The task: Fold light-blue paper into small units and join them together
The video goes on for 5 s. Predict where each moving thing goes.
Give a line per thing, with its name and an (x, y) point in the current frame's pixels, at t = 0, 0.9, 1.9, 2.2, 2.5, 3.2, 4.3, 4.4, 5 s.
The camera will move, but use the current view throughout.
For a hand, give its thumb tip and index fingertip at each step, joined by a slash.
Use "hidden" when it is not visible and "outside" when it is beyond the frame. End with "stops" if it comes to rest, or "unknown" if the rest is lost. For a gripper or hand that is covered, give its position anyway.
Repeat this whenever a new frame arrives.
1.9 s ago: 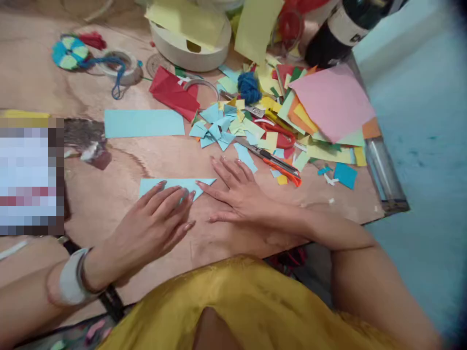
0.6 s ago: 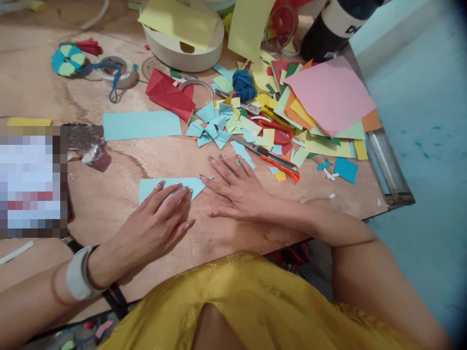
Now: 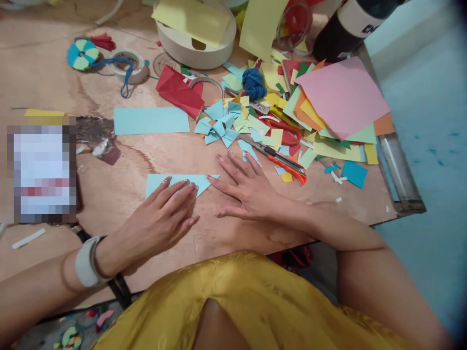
light-blue folded paper: (181, 184) (187, 181) (183, 179) (206, 185) (208, 183) (201, 193) (199, 196) stops
left hand: (192, 217)/(198, 198) (205, 223)/(211, 191) (181, 228)/(191, 203) (191, 219)/(197, 190) (193, 229)/(207, 203) (183, 207)/(197, 203) (186, 208)/(195, 197) (185, 207)/(195, 198) (183, 210)/(191, 200)
right hand: (218, 215)/(206, 178) (216, 211)/(206, 178) (214, 213)/(207, 192) (225, 251)/(205, 243) (215, 186)/(218, 163) (221, 194)/(212, 194) (220, 203)/(211, 206) stops

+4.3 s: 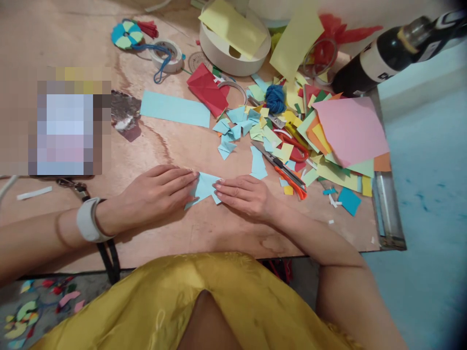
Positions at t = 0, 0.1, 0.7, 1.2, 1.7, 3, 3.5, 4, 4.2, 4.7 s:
left hand: (192, 197)/(202, 188) (191, 195)/(202, 189) (189, 198)/(198, 191) (189, 195)/(206, 184) (193, 193)/(204, 181) (191, 192)/(205, 182) (201, 200)/(210, 170) (197, 204)/(204, 179) stops
right hand: (224, 199)/(215, 200) (223, 200)/(215, 200) (224, 200)/(213, 201) (223, 201)/(214, 202) (223, 201)/(214, 202) (215, 214)/(210, 181) (214, 213)/(211, 181) (213, 213)/(211, 180) (213, 211)/(209, 179) (223, 211)/(223, 184)

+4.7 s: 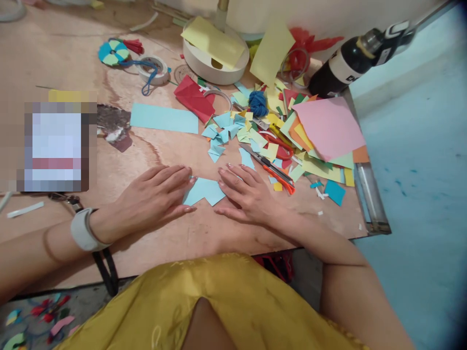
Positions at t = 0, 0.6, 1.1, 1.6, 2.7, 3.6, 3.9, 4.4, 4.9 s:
light-blue folded paper: (204, 191) (205, 189) (205, 186) (203, 185) (203, 184) (210, 184) stops
left hand: (190, 207)/(196, 183) (187, 200)/(204, 185) (183, 200)/(201, 197) (185, 199)/(205, 194) (187, 201)/(206, 194) (189, 201)/(210, 199) (189, 200)/(214, 195) (191, 202)/(209, 196) (199, 199)/(216, 193)
right hand: (218, 212)/(216, 186) (221, 200)/(218, 197) (211, 184)/(216, 185) (209, 183)/(217, 184) (210, 180)/(218, 183) (219, 180)/(226, 180) (218, 178)/(226, 181) (218, 177)/(225, 179) (222, 178)/(231, 182)

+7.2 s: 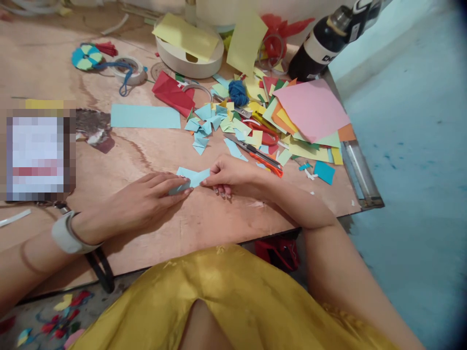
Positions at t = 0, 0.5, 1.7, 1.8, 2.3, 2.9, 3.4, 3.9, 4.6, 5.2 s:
orange utility knife: (261, 158) (249, 148) (238, 168) (238, 169) (231, 174) (228, 179) (228, 183) (227, 188) (227, 190) (228, 192)
left hand: (174, 202)/(195, 197) (169, 196)/(188, 189) (182, 181)/(185, 167) (182, 181)/(188, 165) (188, 180)/(190, 173) (195, 176)/(192, 179) (195, 176)/(192, 179) (196, 177)/(191, 181) (196, 178)/(191, 180) (188, 178)/(189, 178)
right hand: (202, 185)/(214, 189) (242, 157)/(254, 159) (244, 172)/(239, 169) (243, 173)/(237, 169) (235, 179)/(226, 169) (232, 182)/(224, 171) (234, 188)/(226, 179) (234, 193)/(221, 181) (234, 196)/(222, 184) (234, 197)/(223, 185)

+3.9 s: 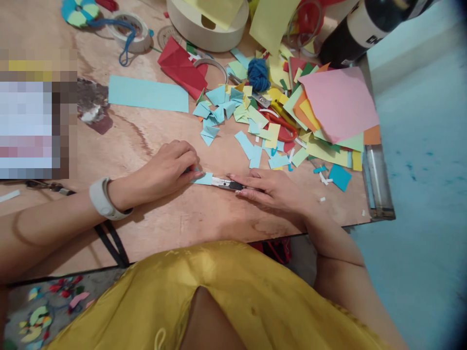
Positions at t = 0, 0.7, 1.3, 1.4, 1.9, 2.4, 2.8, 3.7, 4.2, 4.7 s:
orange utility knife: (234, 186) (234, 187) (235, 190) (235, 190) (233, 196) (227, 196) (225, 195) (221, 198) (220, 197) (246, 181)
left hand: (202, 170)/(195, 174) (201, 171)/(195, 173) (193, 171)/(193, 171) (190, 170)/(191, 166) (179, 167)/(207, 165) (170, 166)/(207, 166) (174, 169)/(209, 168) (177, 170)/(209, 168) (178, 171)/(208, 170) (184, 170)/(209, 165)
right hand: (241, 192)/(228, 177) (240, 195)/(228, 180) (241, 196)/(229, 182) (241, 197)/(229, 181) (231, 204)/(219, 181) (231, 207)/(219, 185) (229, 206)/(217, 186) (224, 208)/(214, 188) (220, 205)/(210, 184) (241, 192)/(232, 168)

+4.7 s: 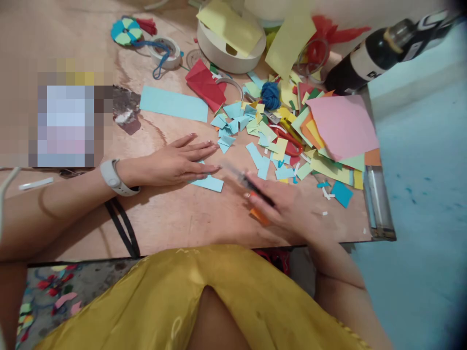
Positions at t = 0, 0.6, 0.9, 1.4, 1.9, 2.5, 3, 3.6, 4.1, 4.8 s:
orange utility knife: (254, 189) (280, 168) stops
small light-blue paper offcut: hidden hidden (232, 168) (240, 155) stops
left hand: (198, 172)/(221, 170) (197, 171)/(213, 157) (193, 181)/(211, 164) (190, 182)/(202, 172) (194, 188)/(198, 180) (197, 196)/(202, 176) (196, 196)/(202, 173) (195, 197)/(204, 174) (195, 195)/(203, 175) (201, 196)/(209, 165)
right hand: (250, 197)/(243, 175) (218, 186)/(222, 186) (230, 179)/(227, 179) (227, 172)/(227, 167) (221, 182)/(220, 177) (219, 173)/(215, 173) (217, 182)/(212, 180) (216, 183)/(212, 185) (214, 189)/(207, 188) (212, 195)/(210, 193)

